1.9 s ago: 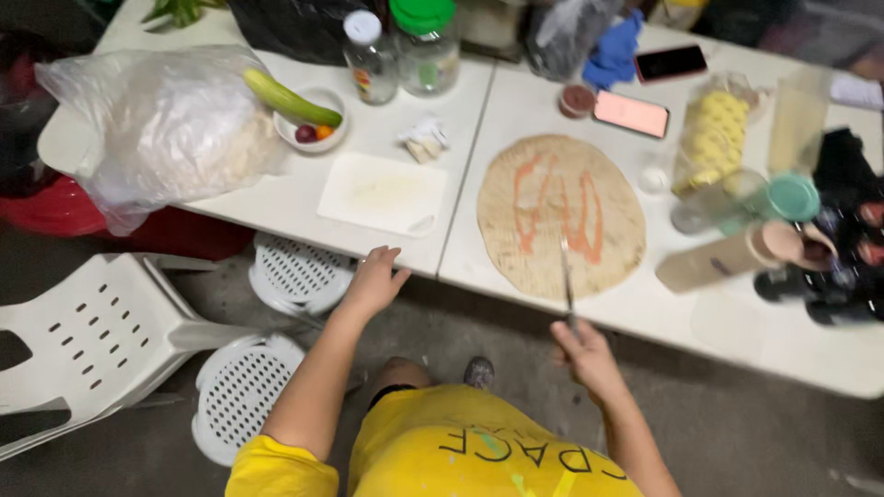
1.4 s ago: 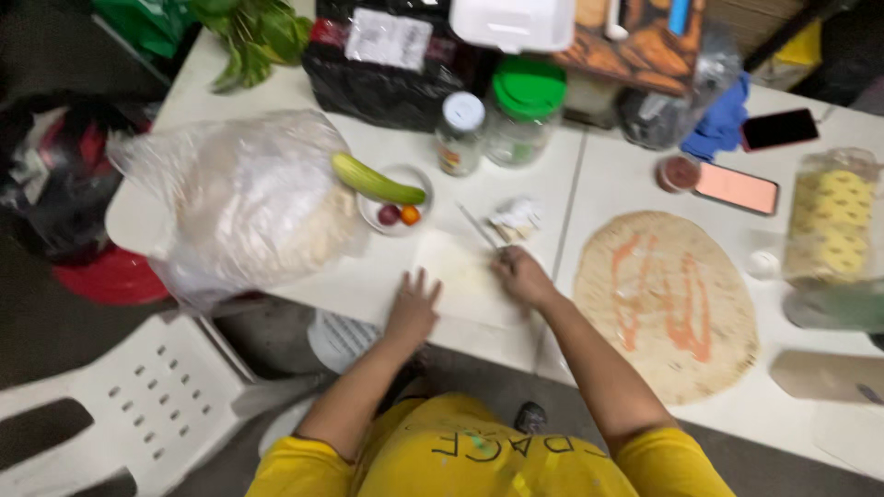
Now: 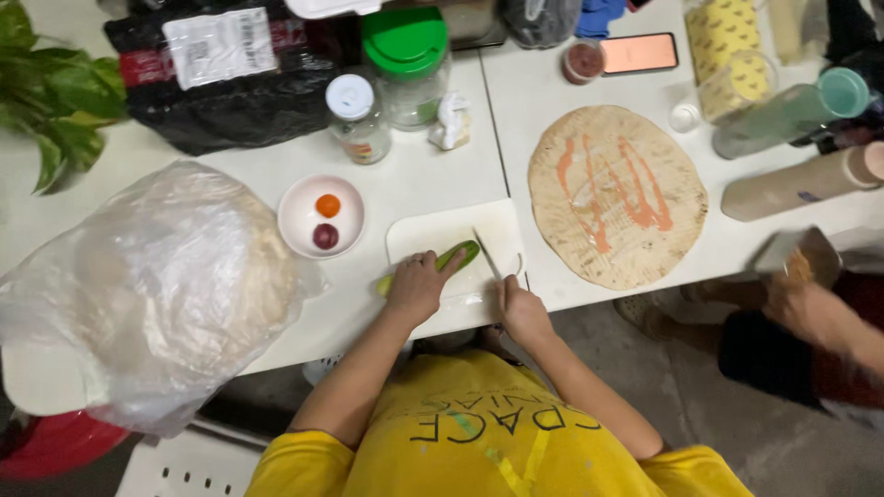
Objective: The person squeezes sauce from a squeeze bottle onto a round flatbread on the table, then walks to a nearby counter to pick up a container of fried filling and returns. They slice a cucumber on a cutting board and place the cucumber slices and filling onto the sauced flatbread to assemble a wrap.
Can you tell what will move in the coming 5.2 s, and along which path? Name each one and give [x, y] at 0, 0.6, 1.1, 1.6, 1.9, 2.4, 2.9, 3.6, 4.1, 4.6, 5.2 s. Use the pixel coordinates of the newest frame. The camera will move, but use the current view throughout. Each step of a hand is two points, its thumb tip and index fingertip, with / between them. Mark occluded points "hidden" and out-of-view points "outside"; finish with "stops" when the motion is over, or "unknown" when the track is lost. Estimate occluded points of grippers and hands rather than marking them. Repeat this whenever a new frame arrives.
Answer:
kitchen knife: [489, 260] [490, 267] [488, 276] [478, 221] [462, 185] [479, 232] [473, 256] [448, 225] [450, 234] [465, 256] [471, 268]
long green cucumber: [434, 266] [433, 268] [430, 265] [427, 265] [426, 266] [443, 251] [443, 250] [437, 247] [440, 250] [445, 266] [404, 263]
round cucumber end slice: hidden hidden [486, 245] [483, 245] [474, 221] [458, 179] stops
left hand: [430, 286]/[462, 250] [432, 285]/[463, 251] [429, 283]/[463, 250] [433, 291]/[431, 253] [413, 290]/[411, 257] [434, 275]/[429, 245] [432, 275]/[428, 246] [431, 273]/[427, 241] [429, 269]/[428, 246] [429, 275]/[436, 255] [416, 277]/[402, 246]
right hand: [497, 285]/[507, 288] [499, 292]/[512, 295] [491, 310]/[498, 306] [479, 260]/[493, 247] [471, 217]/[476, 205] [493, 256]/[501, 250] [484, 285]/[496, 282] [464, 249]/[471, 245] [464, 258]/[471, 255] [469, 283]/[481, 282] [481, 293]/[492, 292]

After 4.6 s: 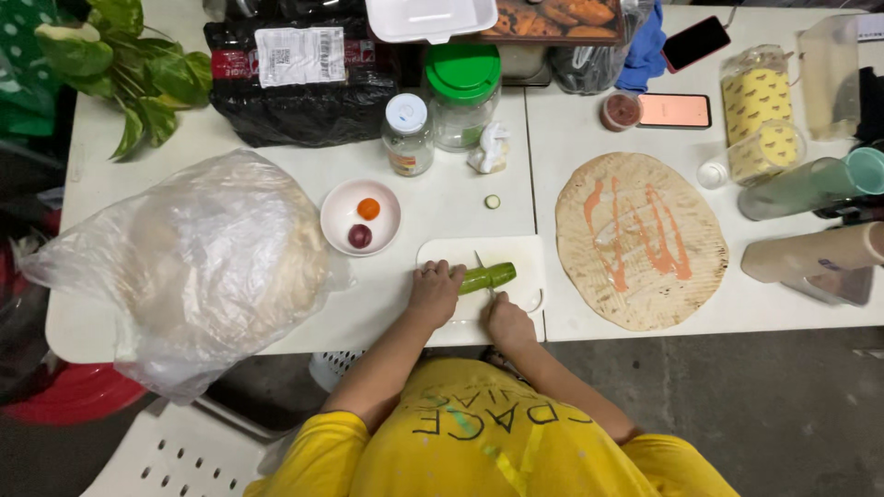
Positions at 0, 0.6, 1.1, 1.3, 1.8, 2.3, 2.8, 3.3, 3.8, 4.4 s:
kitchen knife: [486, 277] [490, 289] [505, 256] [497, 243] [505, 241] [504, 283] [494, 281] [501, 282] [490, 275] [485, 272]
long green cucumber: [467, 282] [430, 272] [367, 280] stops
short cucumber chunk: hidden [509, 285] [497, 272] [494, 270] [490, 268] [494, 266] [500, 261] [522, 241] stops
left hand: [449, 290]/[458, 271] [437, 289]/[429, 258] [405, 297]/[404, 263] [447, 311]/[443, 282] [483, 286]/[476, 257] [494, 276]/[489, 267] [494, 281]/[490, 274] [471, 264]/[465, 250] [475, 285]/[475, 258] [480, 288]/[476, 268]
right hand: [487, 303]/[498, 304] [497, 315]/[507, 316] [514, 293]/[517, 263] [503, 283]/[508, 258] [502, 277]/[513, 261] [518, 315]/[528, 315] [506, 309]/[515, 308] [512, 302]/[516, 305] [504, 306]/[509, 299] [501, 302]/[505, 300]

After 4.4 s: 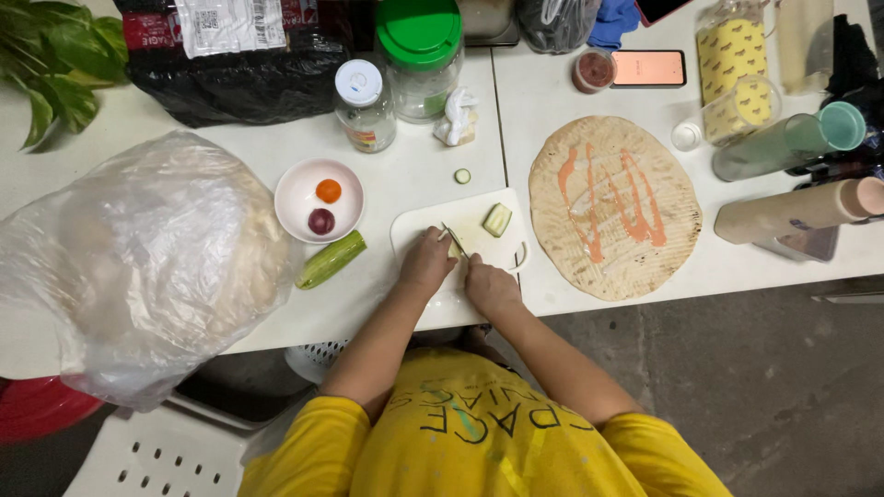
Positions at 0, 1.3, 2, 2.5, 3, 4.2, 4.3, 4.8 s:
kitchen knife: [459, 246] [468, 263] [466, 267] [458, 255] [464, 270] [460, 273] [460, 273] [453, 260]
left hand: [455, 263]/[449, 242] [453, 258]/[447, 239] [454, 255]/[447, 233] [454, 253]/[443, 231] [451, 253]/[440, 231] [444, 257]/[433, 228] [440, 260]/[432, 226] [432, 252]/[437, 240]
right hand: [476, 276]/[480, 273] [478, 290]/[488, 292] [472, 293]/[481, 291] [467, 281]/[477, 280] [473, 294]/[482, 293] [471, 298]/[477, 300] [471, 295]/[471, 300] [458, 285]/[466, 283]

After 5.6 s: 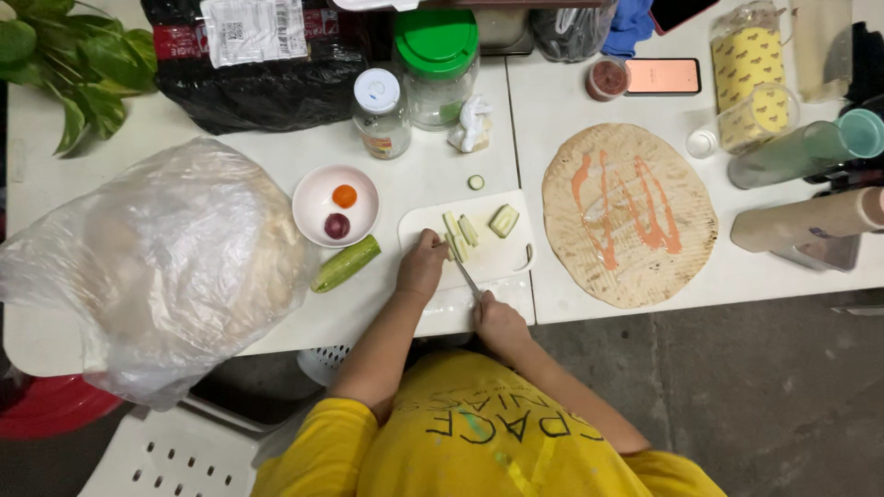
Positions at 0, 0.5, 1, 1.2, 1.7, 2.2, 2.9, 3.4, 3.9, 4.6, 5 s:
kitchen knife: [466, 275] [460, 263] [459, 266] [467, 280] [458, 263] [459, 272] [472, 257] [472, 274] [660, 312] [710, 310] [705, 309]
bunch of cucumber sticks: [457, 236] [458, 237] [456, 235] [456, 235] [456, 235] [451, 231] [446, 222] [453, 231] [635, 238] [654, 238] [655, 241]
left hand: [441, 254]/[446, 253] [438, 252]/[447, 248] [438, 251]/[445, 247] [440, 249]/[445, 248] [437, 251]/[443, 250] [434, 245]/[439, 244] [467, 233]/[428, 219] [461, 238]/[447, 225] [623, 245]/[619, 230] [630, 246]/[626, 229] [622, 245]/[619, 231]
right hand: [477, 305]/[485, 304] [466, 287]/[477, 289] [468, 291]/[475, 289] [478, 304]/[485, 308] [469, 286]/[478, 290] [465, 294]/[475, 291] [477, 271]/[482, 274] [479, 291]/[477, 298] [657, 332]/[650, 339] [705, 327]/[699, 339] [701, 326]/[695, 338]

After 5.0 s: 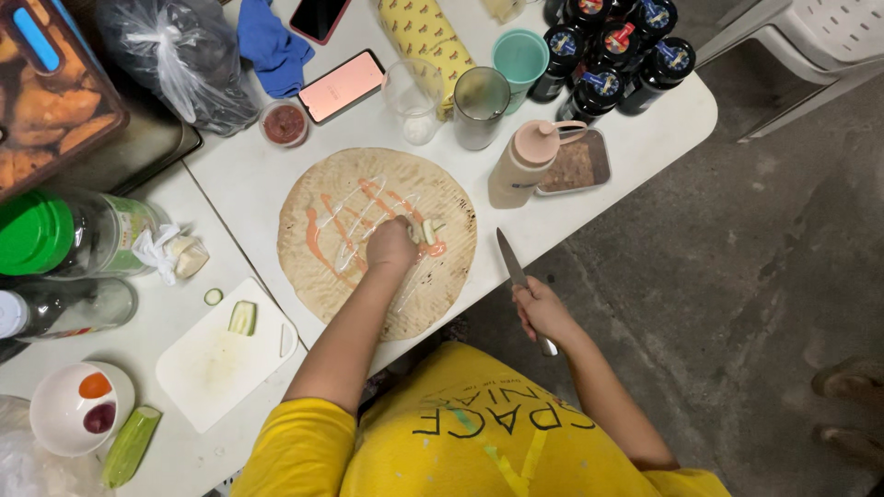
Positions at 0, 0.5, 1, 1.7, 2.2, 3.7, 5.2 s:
kitchen knife: [512, 266] [508, 276] [506, 282] [508, 285] [506, 287] [459, 281] [281, 320]
bunch of cucumber sticks: [425, 232] [425, 238] [424, 244] [417, 259] [410, 269] stops
short cucumber chunk: [243, 318] [243, 318] [243, 318] [243, 318] [243, 318] [243, 318] [253, 340]
left hand: [416, 243]/[409, 230] [423, 254]/[416, 242] [416, 279]/[412, 247] [399, 282]/[397, 275] [402, 256]/[391, 258] [324, 283]/[324, 268] [286, 338]/[276, 321]
right hand: [515, 286]/[517, 299] [512, 295]/[513, 308] [509, 301]/[512, 313] [509, 305]/[512, 317] [508, 306]/[511, 318] [464, 305]/[468, 313] [309, 344]/[318, 334]

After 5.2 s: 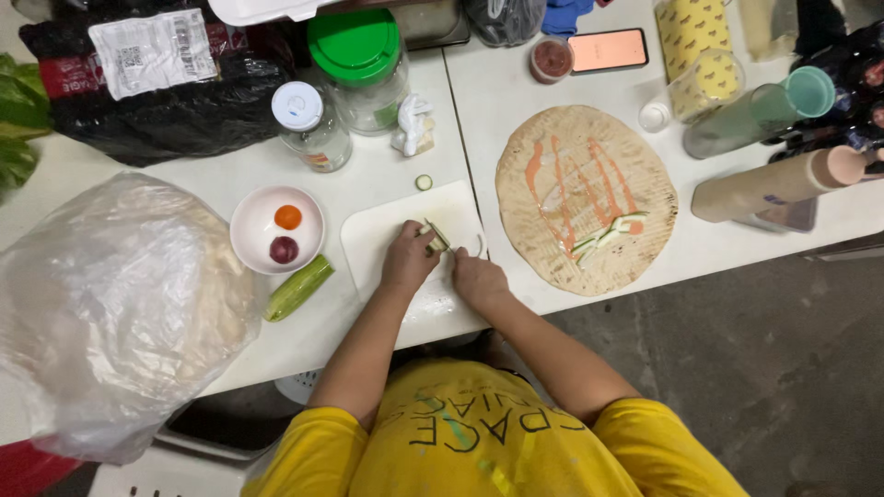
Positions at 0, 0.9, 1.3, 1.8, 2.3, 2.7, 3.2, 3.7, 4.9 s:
kitchen knife: [441, 236] [443, 242] [458, 265] [448, 248] [457, 267] [445, 249] [431, 240] [457, 260] [446, 258]
left hand: [438, 254]/[436, 235] [439, 254]/[434, 236] [438, 253]/[431, 234] [439, 254]/[432, 237] [436, 250]/[427, 233] [433, 253]/[425, 234] [434, 252]/[427, 235] [429, 263]/[415, 232] [431, 257]/[422, 240]
right hand: [461, 269]/[466, 264] [458, 270]/[467, 266] [471, 291]/[478, 285] [458, 277]/[468, 273] [467, 290]/[475, 286] [456, 275]/[467, 271] [448, 269]/[456, 263] [466, 279]/[464, 284] [460, 286]/[466, 280]

